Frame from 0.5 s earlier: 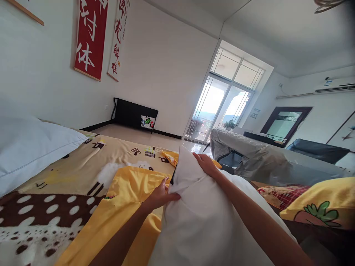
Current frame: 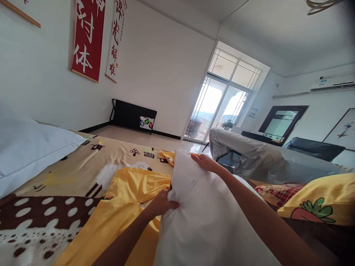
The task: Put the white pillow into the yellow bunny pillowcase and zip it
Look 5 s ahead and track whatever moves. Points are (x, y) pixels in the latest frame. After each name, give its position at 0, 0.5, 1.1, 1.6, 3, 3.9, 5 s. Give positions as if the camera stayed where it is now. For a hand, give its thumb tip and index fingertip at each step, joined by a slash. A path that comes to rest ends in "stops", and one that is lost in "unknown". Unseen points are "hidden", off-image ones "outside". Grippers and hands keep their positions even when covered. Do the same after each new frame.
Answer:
white pillow with dark label: (208, 214) (210, 218) (221, 225) (227, 229) (236, 229) (233, 227) (232, 219)
left hand: (180, 207)/(180, 196) (181, 195)/(169, 170) (183, 206)/(201, 198) (197, 230)/(208, 202) (196, 201)/(195, 198) (188, 211)/(197, 187) (166, 203)/(165, 206)
right hand: (191, 155)/(193, 166) (190, 173)/(194, 172) (206, 181)/(194, 169) (220, 181)/(213, 180) unknown

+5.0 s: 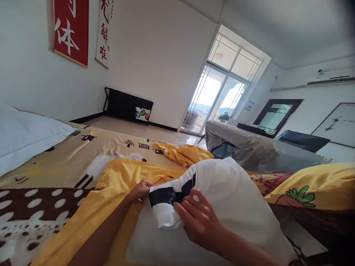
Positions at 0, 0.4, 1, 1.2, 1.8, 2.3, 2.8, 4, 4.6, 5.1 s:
white pillow with dark label: (222, 207) (224, 209) (222, 211) (219, 211) (213, 205) (214, 205) (213, 197) (213, 194) (209, 189) (216, 191)
left hand: (158, 193)/(157, 195) (154, 196)/(155, 197) (152, 195)/(152, 196) (155, 191)/(151, 195) (155, 182)/(151, 187) (176, 189)/(168, 174) (165, 175)/(161, 179) (161, 169)/(155, 177) (163, 171)/(157, 179) (158, 166)/(157, 160)
right hand: (184, 209)/(173, 207) (155, 250)/(149, 240) (154, 247)/(151, 223) (156, 236)/(152, 217) (189, 175)/(185, 168) (180, 192)/(170, 181) (178, 206)/(172, 182) (176, 180)/(174, 171) (169, 180)/(163, 169) (175, 169)/(177, 174)

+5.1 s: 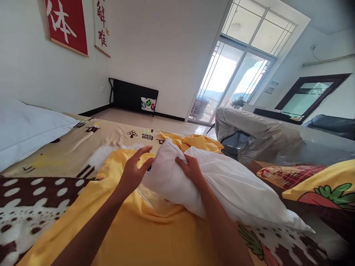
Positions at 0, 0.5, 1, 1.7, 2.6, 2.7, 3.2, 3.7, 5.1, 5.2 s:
white pillow with dark label: (222, 186) (224, 186) (228, 188) hidden (210, 169) (212, 172) (225, 180) (223, 183) (221, 186) (221, 187)
yellow bunny pillowcase: (153, 225) (147, 215) (146, 215) (137, 211) (132, 206) (131, 207) (132, 207) (132, 207) (128, 215) (128, 216)
left hand: (153, 158)/(154, 152) (145, 182)/(147, 182) (145, 178)/(145, 179) (148, 178)/(151, 179) (145, 171)/(153, 164) (149, 171)/(155, 166) unknown
right hand: (175, 161)/(178, 166) (186, 161)/(185, 164) (183, 162)/(182, 162) unknown

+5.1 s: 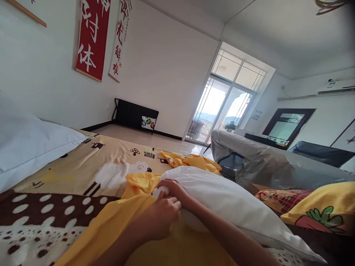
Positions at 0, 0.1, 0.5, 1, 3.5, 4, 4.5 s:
white pillow with dark label: (225, 205) (225, 207) (227, 212) (233, 213) hidden hidden (219, 220)
yellow bunny pillowcase: (144, 233) (145, 234) (143, 235) (142, 233) (147, 224) (152, 217) (147, 216)
left hand: (175, 217)/(177, 220) (172, 214)/(172, 217) (169, 213)/(167, 218) (185, 244)/(185, 245) (181, 205)/(185, 201) (146, 173)/(149, 173) (141, 167)/(140, 169)

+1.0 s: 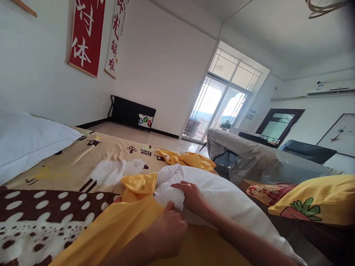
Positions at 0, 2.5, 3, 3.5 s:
white pillow with dark label: (225, 205) hidden hidden (211, 211)
yellow bunny pillowcase: (139, 225) (143, 217) (148, 211) (144, 210)
left hand: (179, 235)/(179, 235) (176, 199)/(180, 195) (142, 169)/(146, 169) (138, 163)/(137, 165)

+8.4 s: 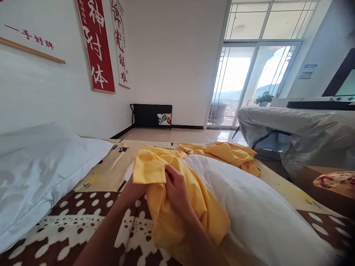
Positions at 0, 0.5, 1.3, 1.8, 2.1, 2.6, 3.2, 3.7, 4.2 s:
yellow bunny pillowcase: (177, 203) (181, 194) (187, 194) (190, 195) (188, 194) (187, 192) (185, 193) (178, 195) (180, 194)
left hand: (161, 172)/(159, 170) (159, 170)/(157, 167) (171, 180)/(175, 170) (171, 183)/(173, 184) (167, 178)/(159, 190) (167, 193)/(160, 204) (168, 178)/(164, 187) (150, 173)/(149, 170) (148, 168)/(143, 177)
right hand: (160, 168)/(153, 170) (171, 168)/(168, 171) (172, 175)/(168, 175) (174, 176)/(174, 180) (176, 171)/(176, 176) (178, 171)/(179, 174) (170, 175)/(168, 180) (167, 175)/(165, 176) (178, 170)/(179, 175)

